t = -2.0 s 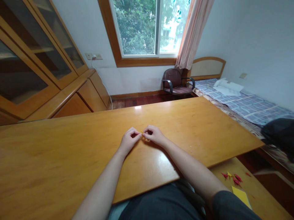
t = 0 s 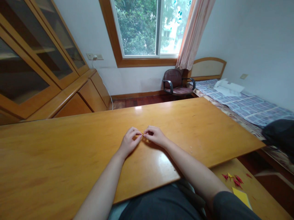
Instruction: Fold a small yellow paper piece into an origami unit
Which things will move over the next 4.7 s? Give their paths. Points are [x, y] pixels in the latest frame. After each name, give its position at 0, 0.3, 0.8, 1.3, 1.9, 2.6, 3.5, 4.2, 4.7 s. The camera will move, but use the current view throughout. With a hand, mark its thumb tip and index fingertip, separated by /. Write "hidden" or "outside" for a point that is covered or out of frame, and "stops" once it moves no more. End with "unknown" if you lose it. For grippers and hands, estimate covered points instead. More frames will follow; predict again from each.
right hand: [144, 136]/[144, 136] [144, 136]/[144, 136] [144, 135]/[144, 135] [144, 133]/[144, 134] [144, 134]/[142, 135] [144, 131]/[144, 130] [143, 134]/[145, 134] [142, 135]/[144, 135] [143, 136]/[144, 136]

